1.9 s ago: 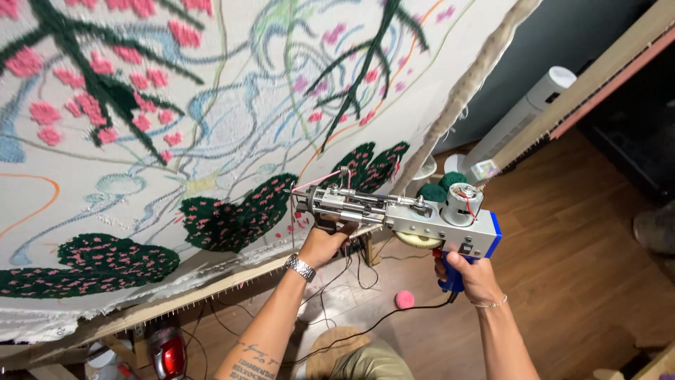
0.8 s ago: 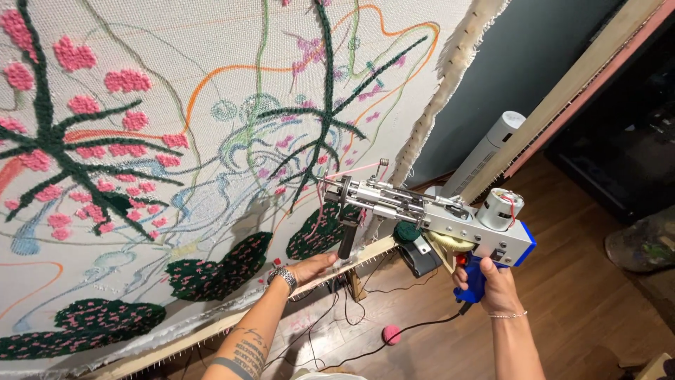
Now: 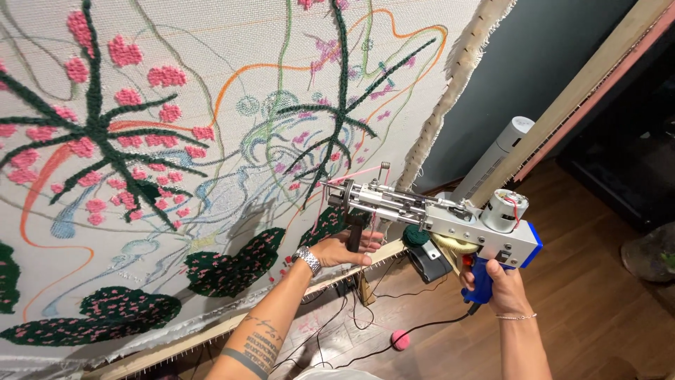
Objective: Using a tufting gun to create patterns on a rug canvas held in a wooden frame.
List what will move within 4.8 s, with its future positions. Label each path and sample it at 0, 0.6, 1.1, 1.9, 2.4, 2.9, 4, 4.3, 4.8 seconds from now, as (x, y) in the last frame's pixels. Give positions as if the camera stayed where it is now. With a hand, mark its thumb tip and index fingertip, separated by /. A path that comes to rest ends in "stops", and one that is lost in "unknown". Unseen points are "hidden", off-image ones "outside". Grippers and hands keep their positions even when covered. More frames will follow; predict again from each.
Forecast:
silver and blue tufting gun: (454, 223) (458, 222) (459, 219) (458, 205) (455, 207) (458, 192) (504, 109) (492, 101) (490, 105)
left hand: (370, 263)/(381, 237) (353, 275)/(351, 251) (356, 268)/(354, 233) (395, 210)/(389, 208) (392, 209)/(380, 217) (390, 196)/(378, 188) (416, 115)/(408, 116) (412, 111)/(405, 110) (413, 108)/(404, 98)
right hand: (494, 262)/(474, 246) (501, 263)/(482, 245) (501, 262)/(484, 243) (521, 245)/(486, 234) (503, 244)/(480, 237) (515, 237)/(474, 232) (523, 180)/(505, 168) (509, 175)/(494, 164) (504, 177)/(494, 179)

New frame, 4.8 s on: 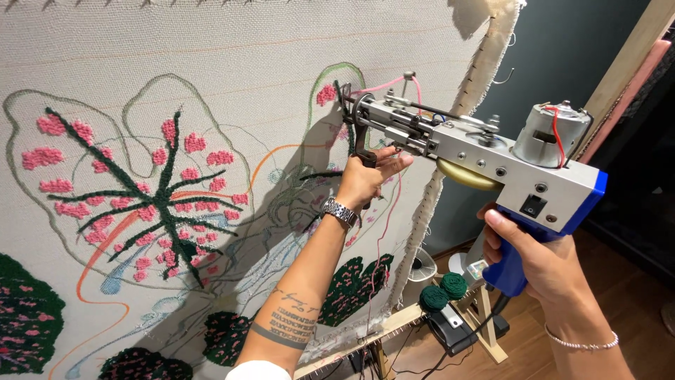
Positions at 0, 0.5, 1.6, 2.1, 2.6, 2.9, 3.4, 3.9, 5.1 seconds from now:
silver and blue tufting gun: (475, 156) (487, 155) (565, 192) (538, 205) (530, 187) (516, 184) (512, 179) (507, 179) (503, 174)
left hand: (410, 163)/(403, 154) (406, 159)/(401, 148) (386, 138)/(370, 122) (337, 65)/(334, 66) (345, 107)/(335, 89) (341, 98)/(335, 97) (346, 92)/(336, 87) (339, 80)/(330, 79) (327, 86)/(321, 92)
right hand: (493, 216)/(488, 218) (502, 216)/(494, 216) (583, 265)/(560, 247) (563, 271)/(552, 262) (554, 256)/(537, 236) (545, 253)/(531, 236) (538, 244)/(521, 223) (535, 243)/(517, 225) (529, 238)/(512, 217)

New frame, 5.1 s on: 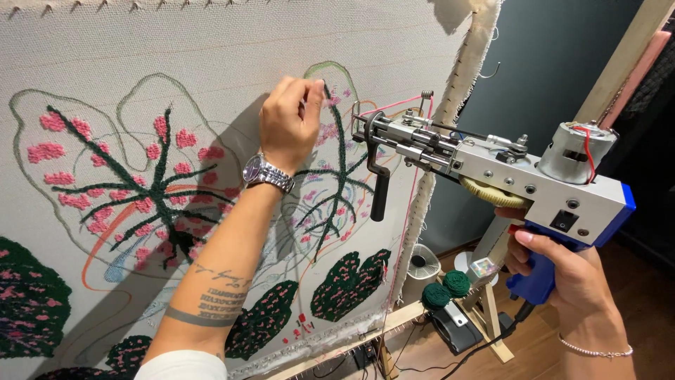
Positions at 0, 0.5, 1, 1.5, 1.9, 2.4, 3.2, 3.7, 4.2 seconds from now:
silver and blue tufting gun: (496, 172) (489, 173) (493, 172) (488, 163) (488, 159) (478, 143) (455, 144) (468, 149) (518, 168)
left hand: (323, 87)/(318, 94) (336, 96)/(331, 94) (335, 112)/(329, 108) (400, 190)/(405, 171) (405, 187)/(406, 188) (406, 176)/(404, 174) (399, 161)/(398, 154) (388, 172)/(402, 148) (429, 183)/(437, 173)
right hand: (520, 235)/(505, 215) (517, 237)/(499, 216) (516, 235)/(501, 216) (515, 224)/(501, 204) (513, 219)/(496, 202) (504, 205)/(494, 187) (473, 211)/(472, 207) (489, 216)/(485, 209) (548, 242)/(531, 219)

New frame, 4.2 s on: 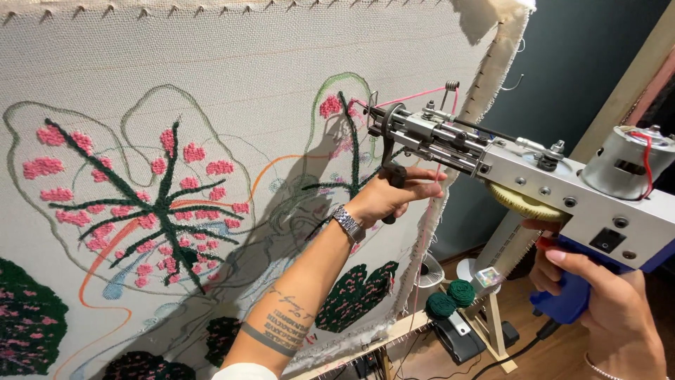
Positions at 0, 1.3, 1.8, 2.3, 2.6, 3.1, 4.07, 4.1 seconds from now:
silver and blue tufting gun: (524, 177) (564, 177) (551, 184) (514, 177) (500, 169) (483, 164) (453, 174) (454, 175)
left hand: (435, 191)/(442, 180) (423, 181)/(409, 164) (356, 106)/(353, 98) (362, 133)/(352, 132) (414, 183)/(415, 173) (419, 180)/(416, 179) (400, 170)/(398, 167) (400, 170)/(399, 167)
right hand: (554, 253)/(536, 228) (587, 256)/(559, 233) (578, 259)/(561, 227) (542, 249)/(522, 224) (531, 239)/(520, 211) (507, 235)/(496, 217) (468, 241)/(465, 233) (469, 241)/(465, 234)

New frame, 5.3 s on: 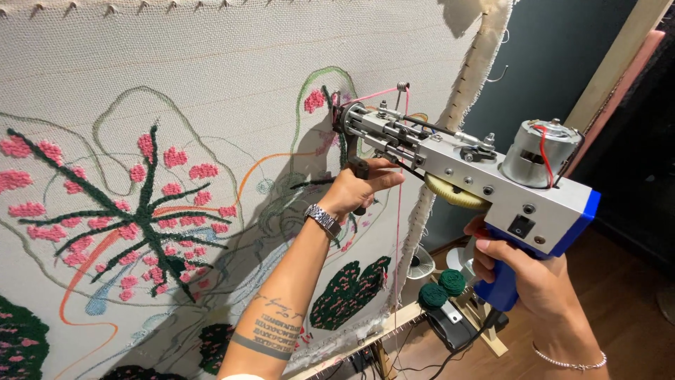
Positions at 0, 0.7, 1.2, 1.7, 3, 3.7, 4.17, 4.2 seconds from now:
silver and blue tufting gun: (461, 172) (458, 168) (453, 163) (449, 158) (483, 176) (525, 186) (511, 198) (512, 199)
left hand: (400, 179)/(400, 172) (397, 173)/(391, 166) (397, 167)/(394, 163) (390, 160)/(390, 154) (397, 183)/(409, 169) (378, 152)/(374, 150) (326, 127)/(322, 127) (327, 129)/(322, 130)
right hand: (483, 240)/(475, 230) (482, 237)/(475, 222) (474, 235)/(468, 225) (470, 234)/(464, 232) (510, 253)/(494, 231) (546, 267)/(529, 234) (539, 276)/(524, 242) (539, 277)/(522, 245)

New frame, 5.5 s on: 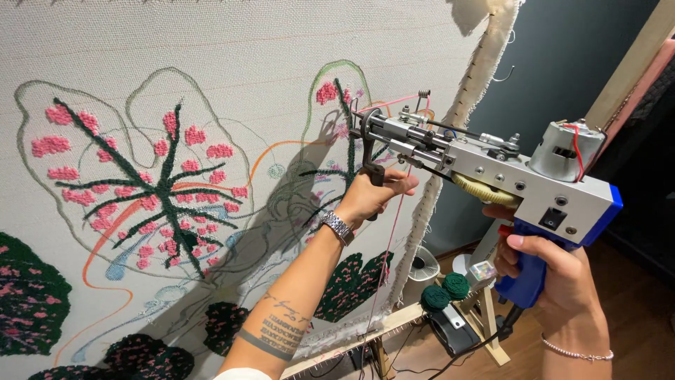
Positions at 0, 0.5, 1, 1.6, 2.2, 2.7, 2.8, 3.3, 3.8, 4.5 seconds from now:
silver and blue tufting gun: (487, 169) (478, 164) (431, 166) (436, 165) (441, 165) (452, 168) (461, 174) (489, 184) (485, 182) (465, 171)
left hand: (410, 184)/(413, 184) (409, 177)/(410, 178) (391, 161)/(391, 164) (378, 161)/(382, 157) (376, 160)/(383, 154) (379, 161)/(388, 151) (388, 168)/(395, 157) (414, 183)/(427, 175) (414, 183)/(422, 176) (403, 175)/(410, 174)
right hand: (515, 239)/(499, 209) (503, 233)/(489, 211) (459, 238)/(461, 214) (451, 233)/(453, 221) (455, 234)/(455, 226) (471, 237)/(474, 224) (480, 244)/(477, 223) (514, 256)/(504, 234) (509, 251)/(504, 222) (489, 240)/(482, 220)

